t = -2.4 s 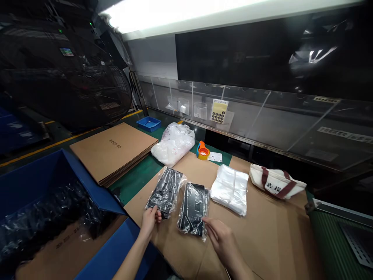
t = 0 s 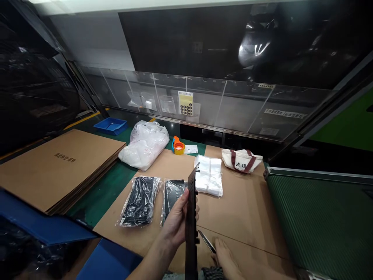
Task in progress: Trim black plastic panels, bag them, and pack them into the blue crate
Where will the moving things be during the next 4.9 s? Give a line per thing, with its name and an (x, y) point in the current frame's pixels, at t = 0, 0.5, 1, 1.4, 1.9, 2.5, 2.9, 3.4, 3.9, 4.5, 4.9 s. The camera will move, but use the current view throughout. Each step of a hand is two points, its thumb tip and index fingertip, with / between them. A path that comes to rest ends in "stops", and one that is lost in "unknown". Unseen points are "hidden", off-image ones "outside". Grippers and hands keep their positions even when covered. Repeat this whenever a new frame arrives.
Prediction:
black perforated plastic panel: (191, 222) (207, 218) (209, 218) (212, 217) (213, 216) (212, 215) (211, 214) (212, 216) (215, 217) stops
silver utility knife: (229, 227) (245, 198) (238, 196) (239, 203) (237, 205) (238, 202) (235, 211) (236, 206) (240, 203) (239, 205) (237, 214)
left hand: (189, 191)/(196, 192) (203, 203)/(209, 207) (203, 206)/(208, 208) (203, 209)/(209, 211) (202, 208)/(209, 212) (202, 208)/(210, 214) stops

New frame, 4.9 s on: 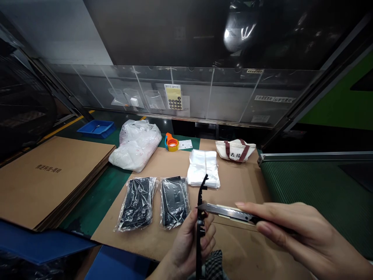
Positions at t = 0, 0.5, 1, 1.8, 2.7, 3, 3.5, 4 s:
black perforated plastic panel: (200, 226) (194, 202) (207, 207) (231, 212) (207, 213) (209, 206) (210, 205) (212, 203)
silver utility knife: (231, 213) (223, 224) (220, 229) stops
left hand: (196, 207)/(205, 215) (179, 198)/(175, 191) (191, 209)/(191, 196) (181, 193)/(196, 190) (172, 195)/(170, 175) (179, 200)/(168, 176) (179, 201)/(170, 178) (184, 205)/(169, 179)
right hand: (266, 229)/(245, 207) (228, 232)/(222, 229) (245, 209)/(230, 203) (269, 203)/(252, 201) (250, 226)/(242, 214) (261, 219)/(250, 201) (255, 216)/(254, 202) (251, 215)/(258, 198)

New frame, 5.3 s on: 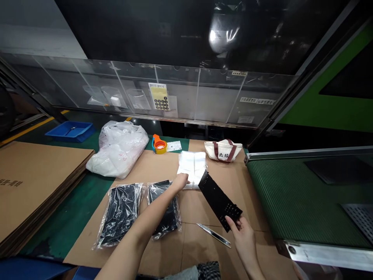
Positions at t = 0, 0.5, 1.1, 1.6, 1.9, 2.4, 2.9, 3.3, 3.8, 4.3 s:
black perforated plastic panel: (220, 201) (201, 197) (203, 194) (206, 212) (204, 216) (190, 212) (181, 205) (198, 204) (116, 217) (105, 226)
clear plastic bag: (192, 169) (193, 170) (192, 169) (193, 171) (191, 174) (190, 188) (192, 192) (209, 189) (132, 208) (109, 223)
left hand: (190, 181)/(187, 179) (190, 179)/(188, 178) (190, 170)/(188, 169) (190, 177)/(191, 183) (191, 183)/(191, 185) (205, 195)/(206, 192) (212, 215)/(212, 213) (182, 193)/(185, 184) (136, 198)/(141, 195) (112, 208)/(112, 210)
right hand: (227, 217)/(229, 212) (210, 211)/(211, 206) (211, 206)/(214, 203) (229, 220)/(225, 215) (222, 221)/(223, 209) (213, 222)/(217, 209) (207, 218)/(210, 214) (219, 222)/(217, 212) (195, 229)/(193, 218) (199, 225)/(196, 220)

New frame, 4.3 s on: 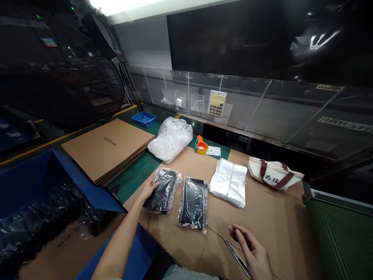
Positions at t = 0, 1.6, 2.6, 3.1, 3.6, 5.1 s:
black perforated plastic panel: hidden outside (288, 257) (294, 249) (291, 248) (290, 234)
left hand: (162, 181)/(160, 183) (204, 194)/(202, 191) (233, 199)/(245, 204) (231, 196)/(242, 194) (223, 191)/(234, 190) (235, 218)/(221, 184)
right hand: (237, 233)/(232, 228) outside (343, 267)/(333, 259) (358, 274)/(328, 249) outside/(320, 245) (341, 276)/outside

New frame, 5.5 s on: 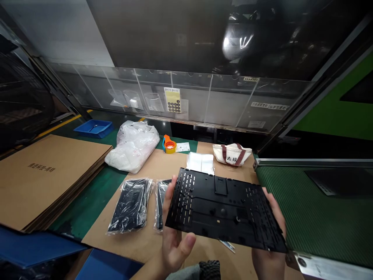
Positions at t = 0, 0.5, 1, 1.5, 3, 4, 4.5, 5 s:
black perforated plastic panel: (223, 208) (223, 209) (216, 208) (213, 206) (233, 199) (228, 199) (225, 200) (213, 197)
left hand: (191, 228)/(168, 187) (185, 228)/(173, 189) (177, 212)/(167, 187) (178, 205)/(169, 182) (189, 185)/(194, 181) (198, 189)/(198, 185) (191, 185)/(191, 183) (193, 179)/(192, 176)
right hand: (259, 223)/(273, 197) (254, 222)/(268, 195) (244, 226)/(267, 198) (241, 225)/(268, 200) (242, 219)/(241, 216) (233, 218)/(234, 231) (231, 220)/(232, 232) (217, 213)/(219, 222)

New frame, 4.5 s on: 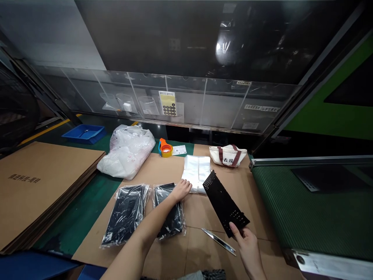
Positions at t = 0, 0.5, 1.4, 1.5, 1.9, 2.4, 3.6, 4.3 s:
black perforated plastic panel: (224, 204) (212, 200) (210, 198) (209, 199) (202, 201) (205, 195) (206, 207) (214, 183)
clear plastic bag: (196, 173) (197, 173) (196, 173) (196, 174) (197, 174) (197, 173) (197, 189) (216, 181)
left hand: (190, 189)/(189, 187) (191, 183)/(190, 179) (195, 185)/(192, 184) (194, 185)/(191, 184) (193, 182)/(192, 183) (193, 173)/(191, 172) (210, 197)/(214, 187) (207, 210)/(213, 206)
right hand: (231, 223)/(233, 236) (218, 217)/(220, 227) (214, 215)/(220, 229) (213, 216)/(218, 230) (207, 218)/(205, 219) (207, 209)/(211, 221) (213, 227)/(213, 225) (214, 211)/(215, 197)

